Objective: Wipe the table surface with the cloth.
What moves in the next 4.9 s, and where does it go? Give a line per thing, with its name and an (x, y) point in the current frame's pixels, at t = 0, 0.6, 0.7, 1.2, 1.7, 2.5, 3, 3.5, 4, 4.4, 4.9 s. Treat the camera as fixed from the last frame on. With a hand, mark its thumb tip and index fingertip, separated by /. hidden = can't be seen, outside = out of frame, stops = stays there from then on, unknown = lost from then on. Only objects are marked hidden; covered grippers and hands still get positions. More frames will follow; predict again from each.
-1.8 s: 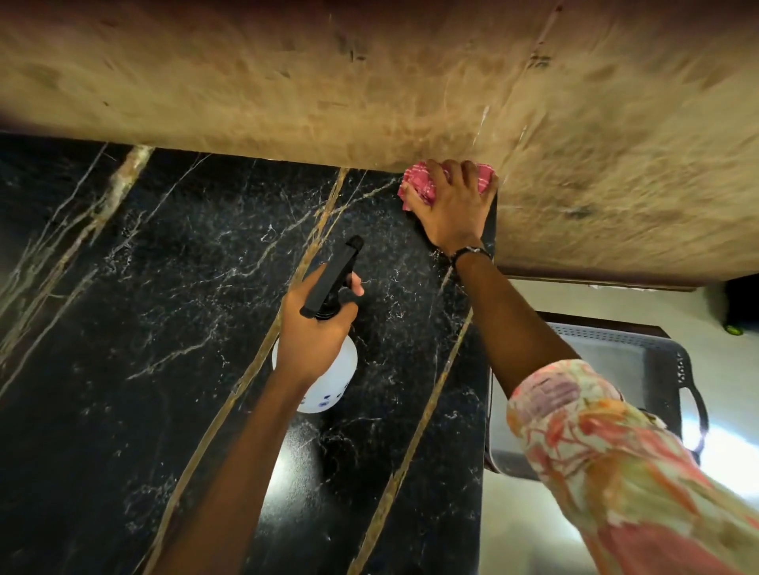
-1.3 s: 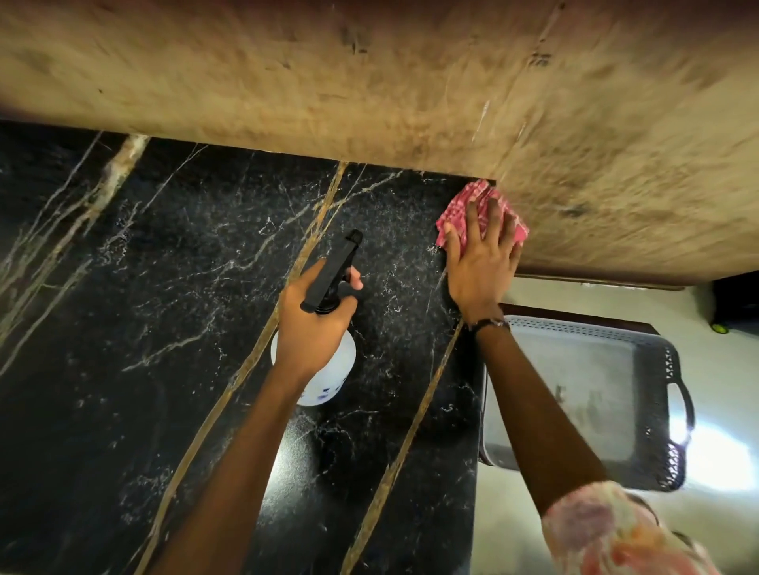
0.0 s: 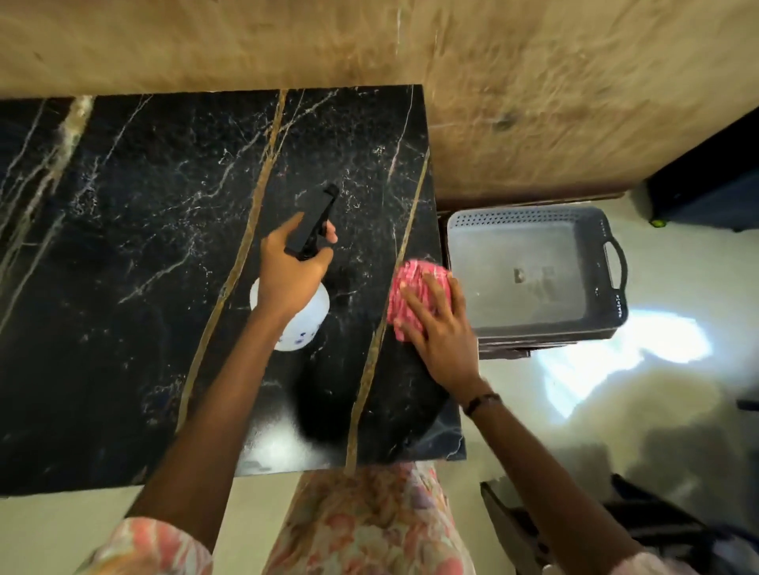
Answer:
white spray bottle with black trigger: (296, 292) (282, 440) (282, 455) (266, 525) outside outside outside outside outside outside outside
pink checked cloth: (419, 299) (425, 373) (432, 415) (434, 406) (434, 433) (386, 434) (207, 445) outside outside outside outside
left hand: (323, 250)/(335, 238) (325, 393)/(335, 381) (325, 410)/(334, 398) (307, 478)/(318, 469) (303, 528)/(311, 515) outside outside outside outside outside outside
right hand: (402, 319)/(405, 288) (406, 397)/(413, 358) (412, 440)/(415, 398) (419, 423)/(431, 384) (403, 458)/(407, 414) (396, 468)/(360, 444) (214, 487)/(178, 460) outside outside outside outside

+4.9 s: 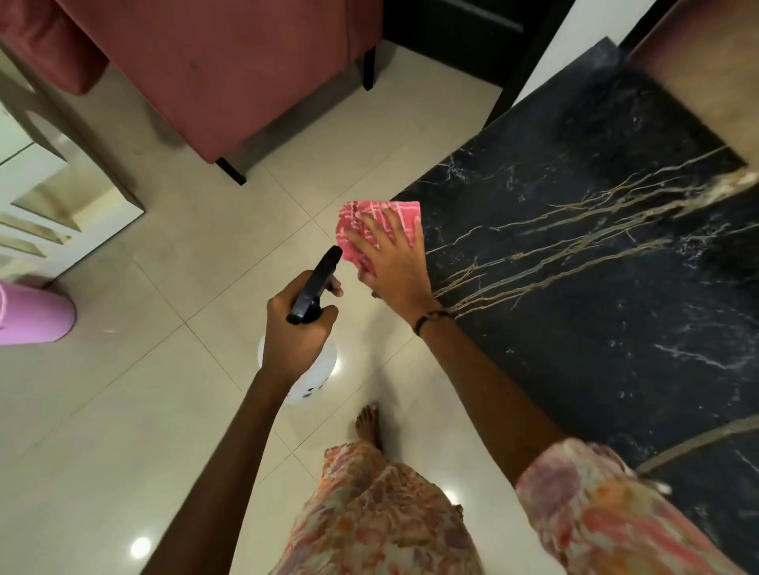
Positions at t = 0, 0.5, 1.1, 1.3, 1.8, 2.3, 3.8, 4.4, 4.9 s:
white spray bottle with black trigger: (302, 340) (310, 304) (423, 150) (459, 109) (530, 51) (551, 41) (536, 138) (493, 254) (502, 267)
pink checked cloth: (378, 234) (386, 233) (490, 141) (535, 103) (582, 75) (593, 60) (515, 235) (516, 257) (497, 323)
left hand: (325, 312)/(338, 289) (333, 282)/(352, 255) (413, 178)/(433, 152) (445, 148)/(466, 127) (511, 97)/(523, 85) (522, 97)/(544, 75) (515, 163)/(533, 150) (477, 232)/(501, 215) (515, 239)/(504, 203)
right hand: (361, 268)/(357, 232) (355, 267)/(360, 229) (466, 145)/(472, 132) (510, 107)/(519, 94) (560, 74)/(572, 53) (563, 52)/(583, 40) (502, 248)/(504, 217) (495, 262)/(501, 235) (474, 339)/(484, 314)

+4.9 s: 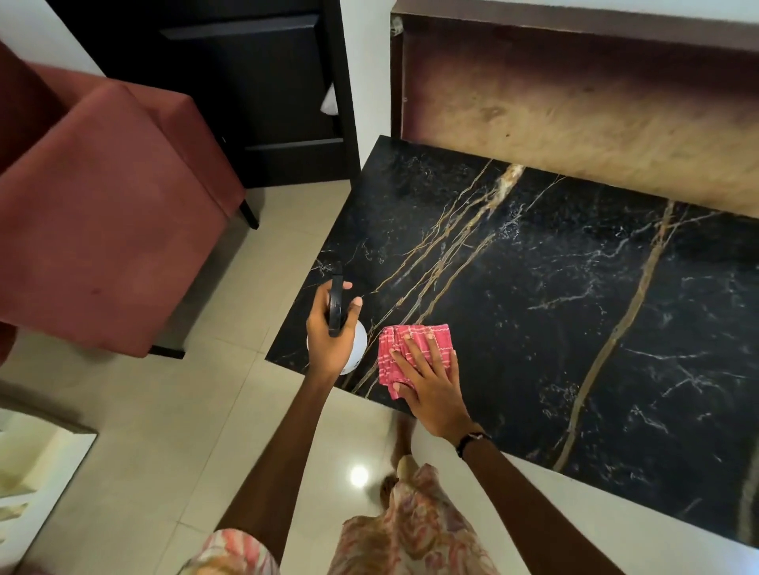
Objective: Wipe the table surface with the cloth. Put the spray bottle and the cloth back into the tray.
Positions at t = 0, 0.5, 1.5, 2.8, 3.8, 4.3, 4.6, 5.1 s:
white spray bottle with black trigger: (338, 336) (336, 328) (427, 321) outside outside stops
pink checked cloth: (414, 358) (403, 347) (405, 354) (405, 354) (405, 354) (401, 349) (453, 364) outside
left hand: (364, 303)/(346, 283) (357, 303)/(332, 279) (453, 306)/(425, 293) outside (466, 351)/(452, 335) (403, 357)/(370, 347) (458, 377)/(438, 358) outside
right hand: (398, 382)/(399, 358) (378, 371)/(383, 353) (422, 329)/(431, 297) outside (536, 376)/(527, 358) (429, 364)/(436, 352) (468, 368)/(474, 361) outside

